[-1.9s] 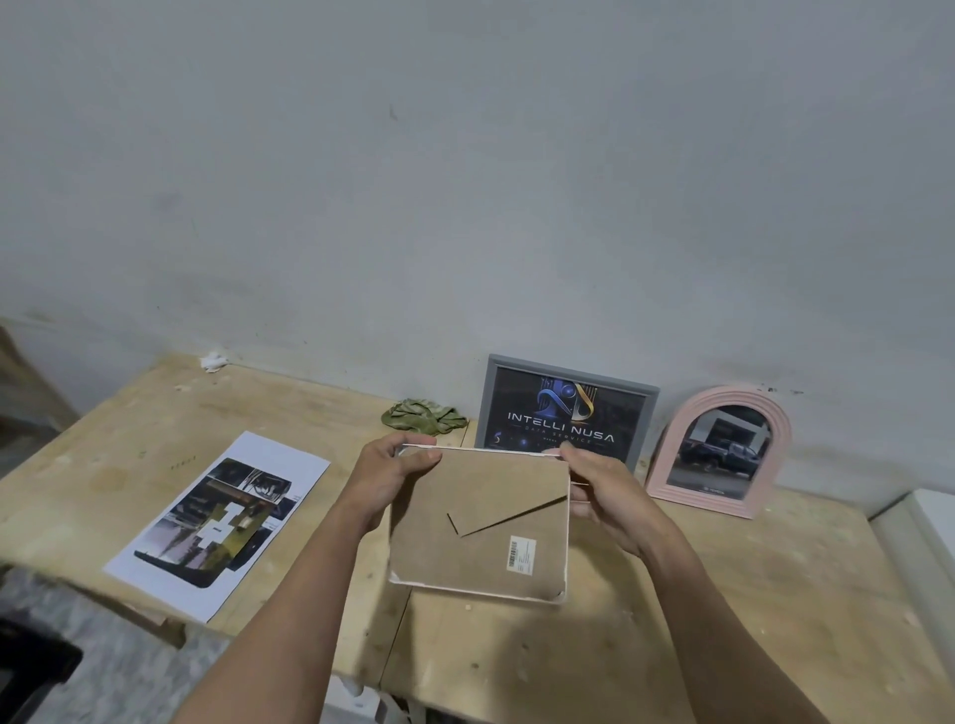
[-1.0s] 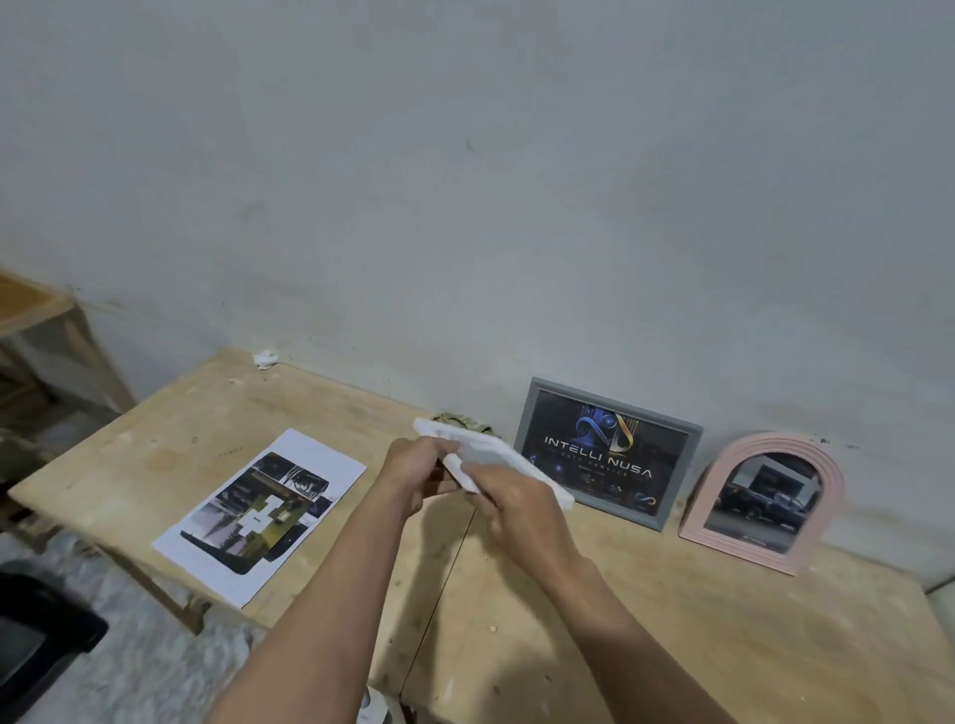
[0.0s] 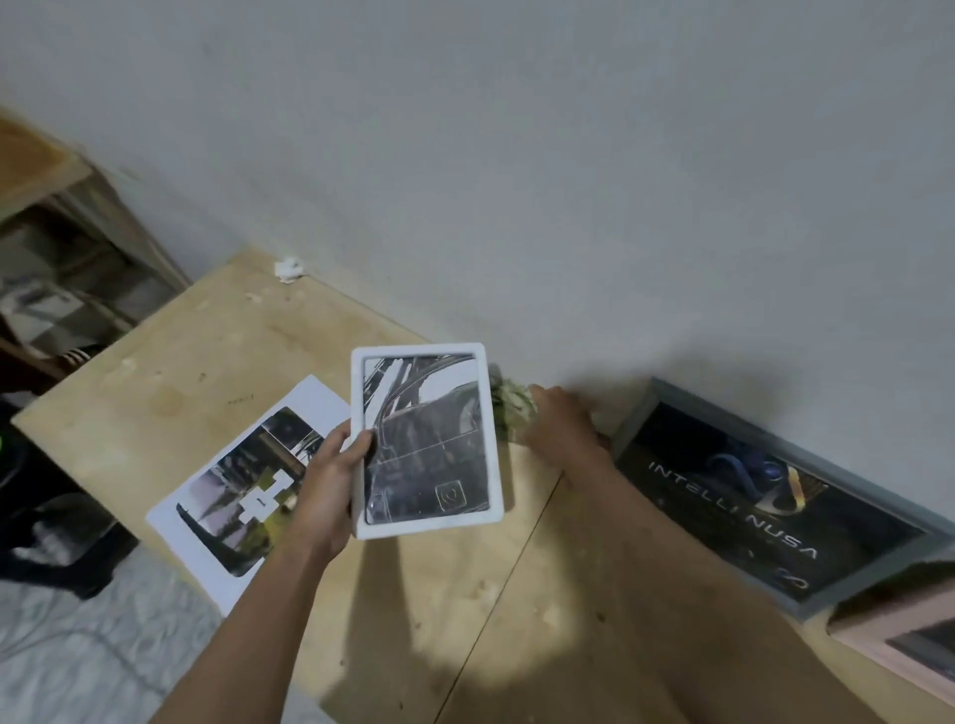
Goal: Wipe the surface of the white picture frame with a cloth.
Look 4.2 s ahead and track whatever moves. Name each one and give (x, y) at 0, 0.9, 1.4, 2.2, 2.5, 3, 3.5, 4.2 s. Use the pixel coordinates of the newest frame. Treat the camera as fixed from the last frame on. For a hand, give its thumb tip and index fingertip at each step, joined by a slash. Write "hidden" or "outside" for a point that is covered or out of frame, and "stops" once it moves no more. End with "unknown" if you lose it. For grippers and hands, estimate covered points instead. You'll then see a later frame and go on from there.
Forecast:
white picture frame: (425, 439) (416, 455) (460, 470) outside hidden hidden hidden hidden
green cloth: (512, 406) (447, 328) (573, 677) hidden hidden hidden hidden hidden
left hand: (372, 440)/(384, 431) (306, 430)/(321, 396) (295, 439)/(325, 385) outside unknown
right hand: (518, 427)/(526, 405) (494, 411)/(445, 341) (676, 645)/(593, 496) unknown

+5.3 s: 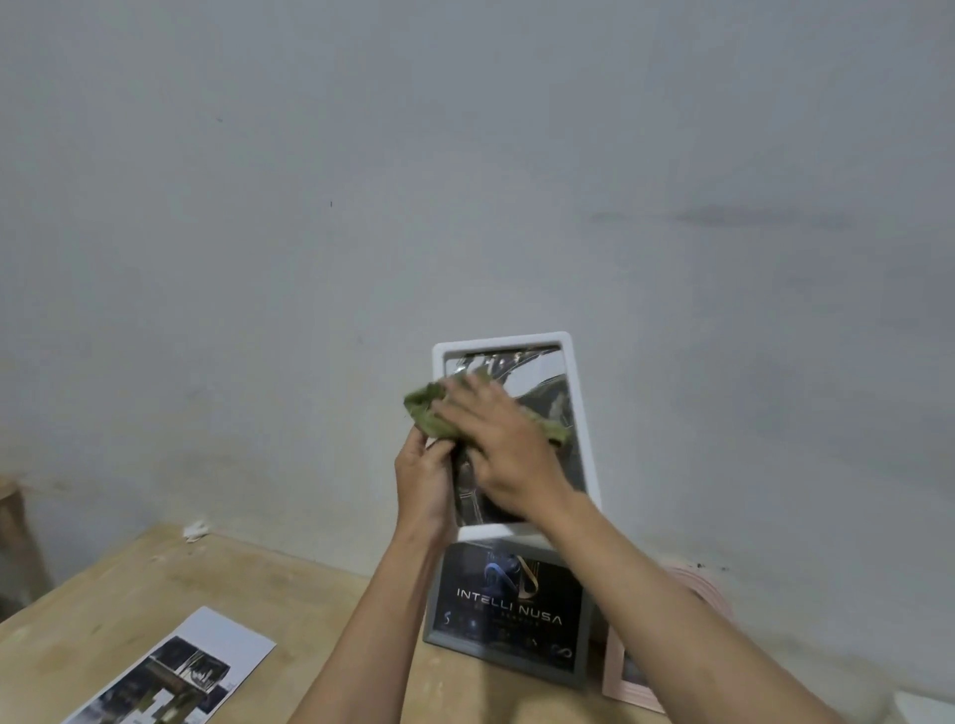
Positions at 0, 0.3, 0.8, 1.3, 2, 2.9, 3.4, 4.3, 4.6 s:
white picture frame: (515, 436) (487, 446) (497, 436) (511, 412) (476, 414) (476, 418) (473, 418) (399, 466) (397, 513)
green cloth: (445, 411) (459, 507) (461, 424) (461, 346) (539, 445) (517, 455) (431, 514) (315, 545) (319, 569)
left hand: (463, 440)/(463, 406) (434, 436)/(436, 429) (451, 429)/(445, 410) (458, 399)/(458, 387) (428, 401)/(425, 392) (416, 411)/(411, 398) (420, 418)/(428, 421) (351, 455)/(358, 461) (353, 504)/(357, 511)
right hand: (470, 438)/(439, 394) (469, 536)/(435, 498) (482, 466)/(447, 423) (481, 373)/(444, 357) (564, 481)/(540, 459) (533, 494)/(513, 448) (452, 550)/(420, 506) (362, 567)/(331, 533) (353, 574)/(339, 550)

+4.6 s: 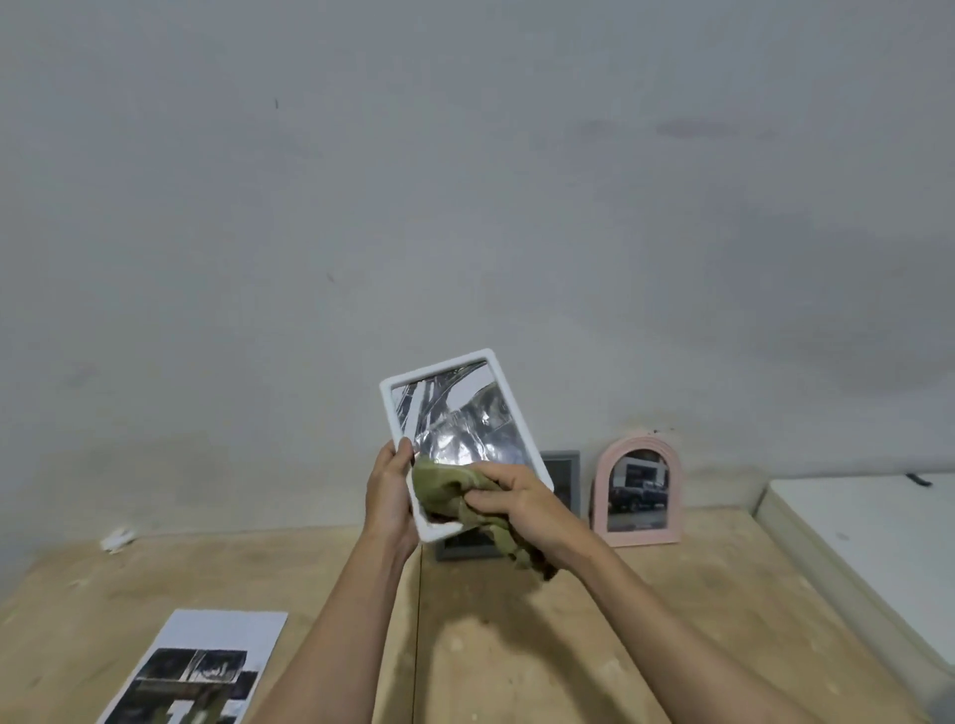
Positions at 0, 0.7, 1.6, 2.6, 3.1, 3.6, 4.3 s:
white picture frame: (463, 440) (332, 486) (302, 527) (653, 485) (789, 481) (769, 481) (760, 510)
green cloth: (463, 497) (365, 435) hidden (417, 517) hidden hidden hidden
left hand: (412, 444)/(422, 449) (290, 498)/(296, 490) (264, 544)/(272, 539) (606, 472)/(611, 480) (749, 467)/(756, 460) (728, 467)/(728, 466) (720, 489)/(715, 492)
right hand: (467, 499)/(445, 482) (371, 444)/(356, 433) (351, 523)/(347, 528) (700, 491)/(697, 492) (838, 498)/(836, 498) (815, 496)/(809, 493) (802, 527)/(797, 524)

